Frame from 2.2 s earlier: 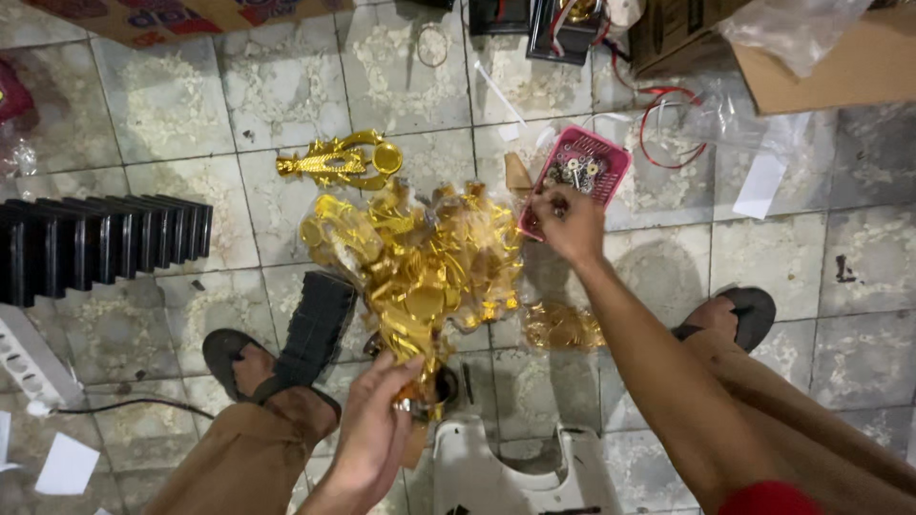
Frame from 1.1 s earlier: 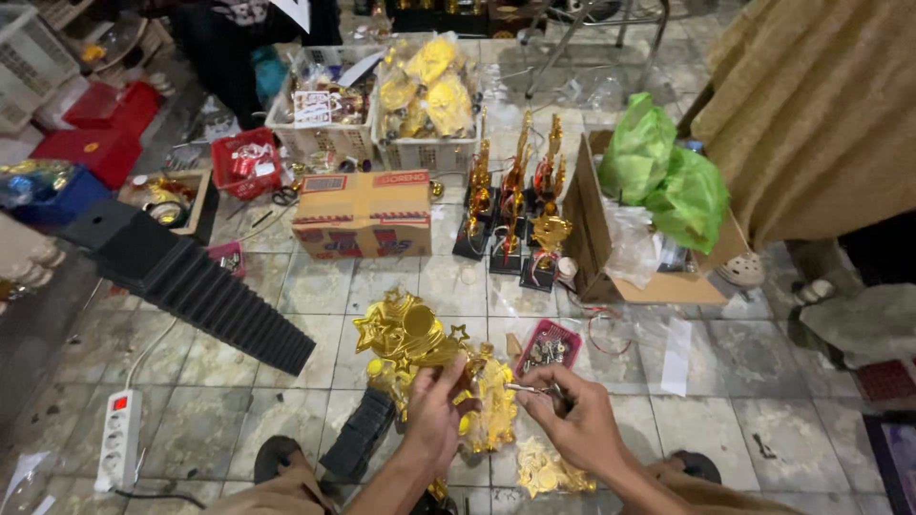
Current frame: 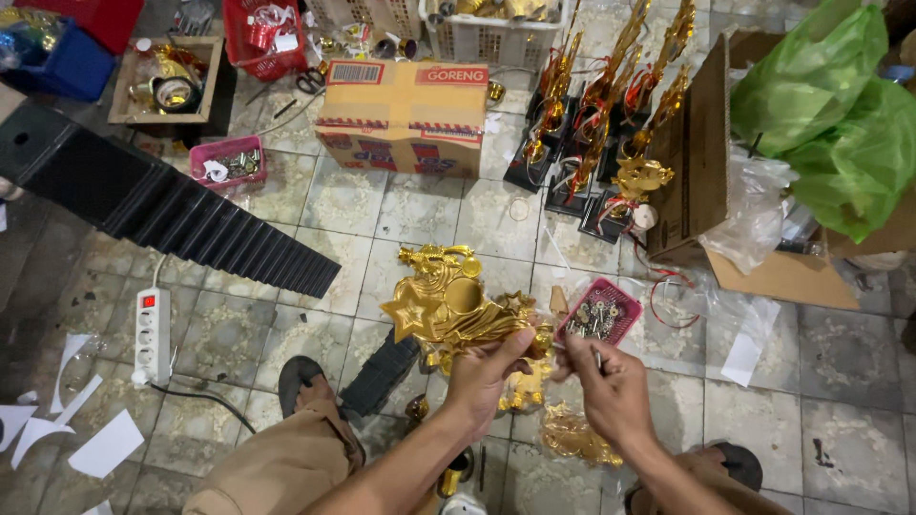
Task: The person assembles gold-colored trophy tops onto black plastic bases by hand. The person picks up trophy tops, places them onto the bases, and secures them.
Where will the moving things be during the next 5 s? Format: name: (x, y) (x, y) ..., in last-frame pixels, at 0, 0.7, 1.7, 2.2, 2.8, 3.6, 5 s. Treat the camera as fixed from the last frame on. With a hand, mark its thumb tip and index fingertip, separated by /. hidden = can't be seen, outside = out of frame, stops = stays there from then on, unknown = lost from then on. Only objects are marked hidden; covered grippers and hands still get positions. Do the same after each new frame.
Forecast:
gold star trophy top: (455, 312) (464, 318) (468, 316) (445, 286) (432, 284) (411, 272) (410, 273)
threaded metal rod: (597, 358) (596, 363) (597, 353) (548, 341) (558, 329) (543, 329) (546, 334)
left hand: (528, 336)/(529, 330) (532, 344)/(532, 340) (539, 341)/(539, 343) (514, 305)/(521, 313) (491, 295)/(495, 302) (487, 292)/(498, 300) (493, 300)/(498, 314)
right hand: (574, 341)/(556, 362) (565, 359)/(559, 360) (576, 345)/(559, 360) (601, 343)/(586, 321) (620, 348)/(625, 339) (605, 343)/(595, 385) (603, 347)/(597, 394)

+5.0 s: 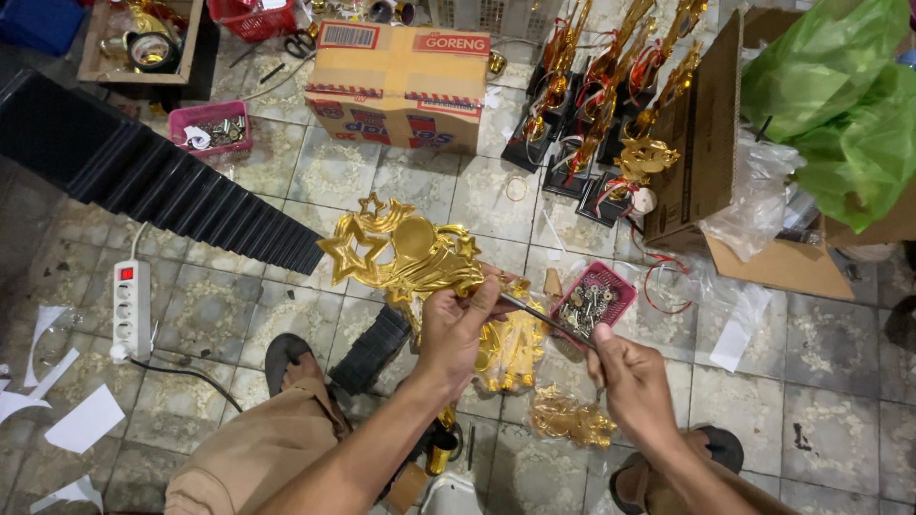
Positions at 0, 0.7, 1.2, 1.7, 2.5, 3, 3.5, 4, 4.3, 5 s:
gold star trophy top: (408, 252) (409, 254) (418, 258) (415, 252) (254, 256) (277, 243) (333, 244) (379, 244) (390, 240) (489, 296)
threaded metal rod: (547, 319) (551, 321) (542, 318) (542, 315) (419, 322) (437, 314) (485, 300) (513, 324) (515, 330) hidden
gold cone trophy stem: (439, 452) (439, 452) (439, 452) (439, 452) (439, 452) (462, 449) (623, 333) (621, 385) (597, 389) (558, 413)
left hand: (495, 283)/(499, 297) (488, 275)/(493, 289) (496, 278)/(493, 293) (496, 276)/(503, 289) (362, 280)/(368, 274) (385, 276)/(388, 273) (414, 257)/(419, 271) (458, 275)/(470, 276) (474, 283)/(484, 286) (547, 360)/(518, 395)
right hand: (605, 334)/(596, 381) (582, 347)/(580, 334) (590, 341)/(584, 336) (594, 334)/(581, 345) (459, 454)/(464, 441) (450, 457)/(457, 455) (618, 353)/(636, 307) (608, 405)/(625, 356) (577, 411)/(578, 353) (536, 396)/(536, 351)

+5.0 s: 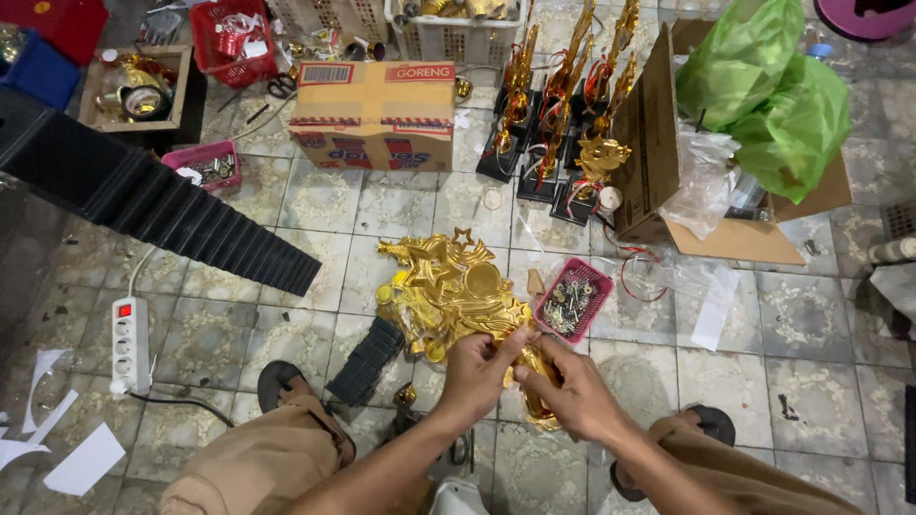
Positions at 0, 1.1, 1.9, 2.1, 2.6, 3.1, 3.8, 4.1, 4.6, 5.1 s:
gold star trophy top: (469, 286) (497, 285) hidden hidden hidden (482, 282) stops
gold cone trophy stem: (537, 375) (502, 323) hidden hidden hidden hidden hidden hidden hidden hidden
tall stack of black bases: (150, 203) (150, 203) (150, 203) (33, 243) (352, 310) (415, 320) (384, 310) (413, 331) (416, 328) (411, 323)
black plastic trophy base: hidden hidden (9, 139) (43, 157) (425, 321) (524, 378) (570, 370) (579, 367) (585, 366) (593, 365)
black plastic trophy base: hidden hidden hidden hidden hidden hidden (470, 323) (515, 371) (525, 369) (518, 384)
left hand: (525, 334)/(502, 370) (431, 269)/(460, 277) (141, 310)/(181, 295) (155, 308)/(178, 290) (426, 376)/(370, 292) (500, 408)/(475, 333) (467, 369)/(428, 293) (483, 410)/(482, 337) (500, 404)/(494, 336) (476, 395)/(474, 343)
right hand: (518, 368)/(517, 331) (485, 321)/(503, 331) outside (44, 182)/(18, 107) (409, 356)/(446, 283) (512, 414)/(552, 366) (570, 390)/(597, 349) (582, 394)/(596, 349) (500, 408)/(546, 343) (507, 417)/(554, 375)

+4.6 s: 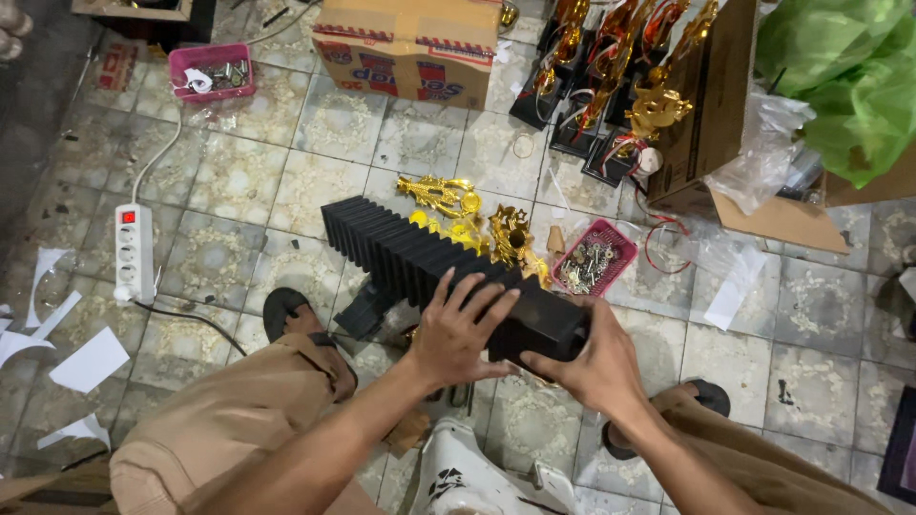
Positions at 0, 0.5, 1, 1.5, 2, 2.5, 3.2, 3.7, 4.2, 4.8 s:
tall stack of black bases: (437, 272) (432, 267) (370, 257) (400, 294) (382, 299) (385, 294) (344, 263) (306, 183) (307, 167) (314, 172)
black plastic trophy base: (544, 328) (536, 342) (596, 339) (568, 333) hidden hidden (564, 320) stops
black plastic trophy base: hidden hidden (458, 248) (504, 313) (502, 330) (503, 333) (613, 319) (554, 391) (608, 351) (716, 354)
left hand: (517, 359)/(522, 290) (490, 347)/(496, 295) (450, 277)/(422, 227) (472, 342)/(484, 276) (462, 365)/(478, 286) (439, 354)/(463, 291) (411, 260)/(374, 218) (327, 185)/(235, 171) (345, 181)/(249, 171) (524, 308)/(512, 279)
right hand: (519, 363)/(572, 304) (525, 373)/(577, 337) (593, 361)/(630, 332) (558, 348)/(584, 301) (498, 350)/(534, 327) (499, 353)/(540, 327) (615, 350)/(654, 321) (546, 413)/(581, 367) (605, 377)/(648, 335) (728, 398)/(764, 340)

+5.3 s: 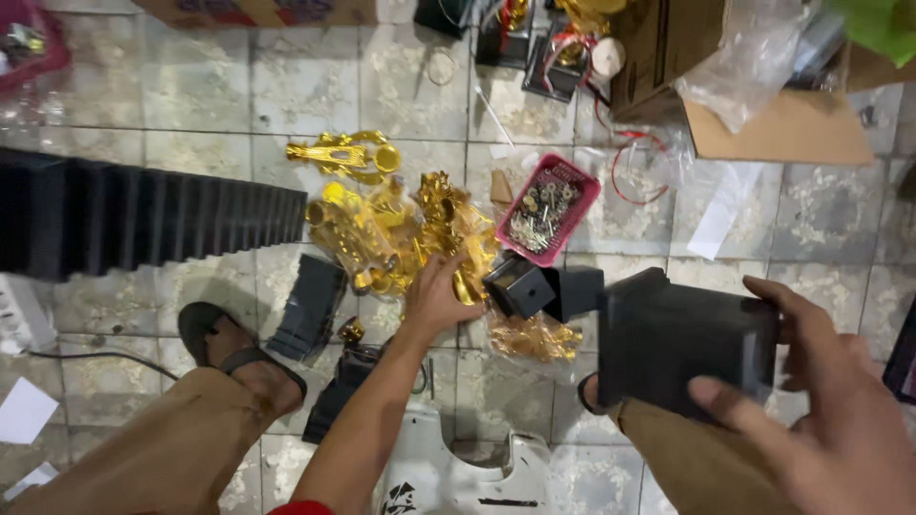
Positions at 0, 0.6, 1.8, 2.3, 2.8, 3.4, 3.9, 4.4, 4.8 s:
gold star trophy top: (439, 212) (347, 340) (380, 293) (234, 237) (196, 239) (197, 257) (226, 256) (271, 258) (312, 245)
threaded metal rod: hidden (440, 393) (443, 428) hidden hidden hidden hidden hidden (426, 283)
gold cone trophy stem: (464, 283) (403, 374) hidden (291, 346) (253, 353) (250, 369) (275, 373) (323, 300) (333, 277)
black plastic trophy base: (684, 349) (619, 305) (446, 447) (339, 452) (269, 458) (283, 472) (300, 475) (397, 359) (429, 285)
black square insert plate: hidden hidden hidden hidden hidden (406, 331) (430, 327) (487, 305) (623, 254)
left hand: (481, 309)/(466, 254) (370, 369)/(379, 342) (404, 384)/(404, 309) (311, 412)/(287, 294) (274, 397)/(250, 293) (279, 421)/(247, 305) (305, 430)/(275, 315) (346, 308)/(311, 269) (341, 254)/(330, 231)
right hand: (691, 373)/(751, 285) (596, 396)/(571, 372) (444, 449)/(419, 389) (418, 365)/(427, 311) (402, 350)/(411, 338) (400, 336)/(414, 348) (429, 333)/(448, 312) (446, 300)/(453, 284) (611, 300)/(638, 244)

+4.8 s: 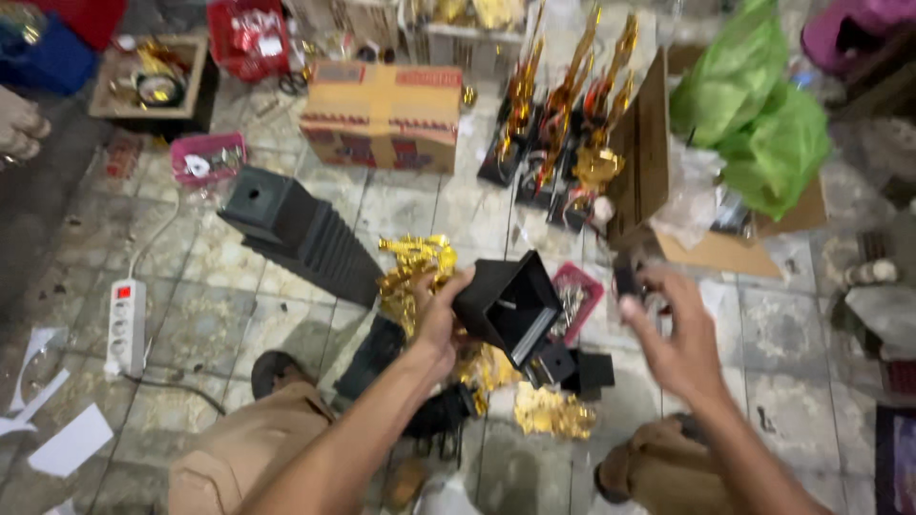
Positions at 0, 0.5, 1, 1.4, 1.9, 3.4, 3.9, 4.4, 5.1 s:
gold star trophy top: (426, 283) (428, 273) (431, 265) (427, 271) (431, 279) (416, 268) (419, 271) (425, 251) (411, 263)
gold cone trophy stem: (444, 298) (458, 278) (470, 274) (466, 279) (472, 287) (472, 293) (469, 299) (455, 291) (443, 313)
black plastic trophy base: (508, 305) (520, 289) (528, 301) (522, 305) (525, 323) (532, 321) (526, 325) (502, 337) (489, 353)
black square insert plate: (627, 282) (537, 296) (555, 310) (543, 315) (539, 331) hidden hidden hidden hidden
left hand: (471, 269)/(443, 274) (486, 264)/(457, 272) (500, 269)/(462, 266) (494, 271)/(460, 268) (498, 282)/(470, 279) (508, 287)/(458, 276) (505, 292)/(447, 288) (479, 299)/(437, 280) (469, 323)/(423, 301)
right hand: (622, 306)/(635, 280) (535, 327)/(554, 300) (541, 339)/(567, 282) (532, 341)/(560, 286) (523, 358)/(539, 300) (544, 340)/(556, 338) (551, 337)/(555, 341) (592, 316)/(586, 310) (571, 303)/(578, 298)

